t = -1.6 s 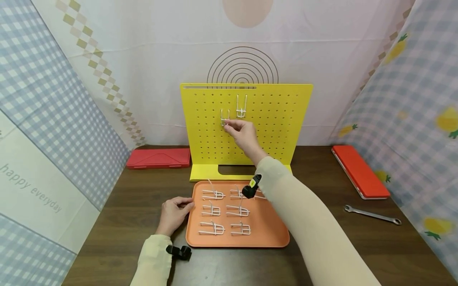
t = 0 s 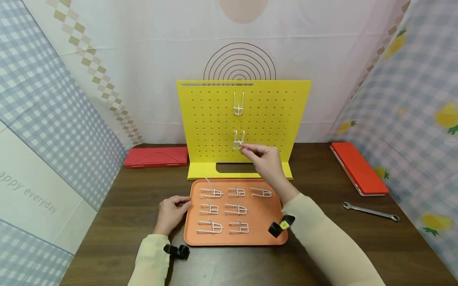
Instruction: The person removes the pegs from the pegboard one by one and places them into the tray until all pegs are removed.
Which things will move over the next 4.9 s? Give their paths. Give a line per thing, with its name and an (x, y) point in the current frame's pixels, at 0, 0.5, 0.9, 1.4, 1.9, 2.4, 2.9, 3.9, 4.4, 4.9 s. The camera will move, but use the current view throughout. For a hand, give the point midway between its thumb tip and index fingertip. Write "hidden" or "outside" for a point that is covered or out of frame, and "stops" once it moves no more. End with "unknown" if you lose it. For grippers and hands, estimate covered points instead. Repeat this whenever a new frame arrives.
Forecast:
short white double-prong peg: (238, 141) (267, 174) (278, 195) (267, 205) (264, 207) stops
right hand: (243, 148) (275, 181) (286, 195) (272, 199) (266, 199) (265, 199) (265, 199) (266, 199) (269, 165) (249, 121)

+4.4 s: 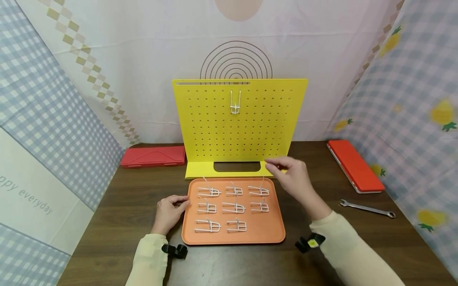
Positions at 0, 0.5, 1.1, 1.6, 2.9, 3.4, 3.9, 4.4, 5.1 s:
long white double-prong peg: (235, 105) (235, 105) (235, 104) (235, 104) (236, 107) (260, 141) (275, 182) (269, 215) (267, 224)
right hand: (266, 163) (246, 120) (235, 111) (233, 110) (238, 115) (267, 147) (285, 186) (274, 210) (270, 217)

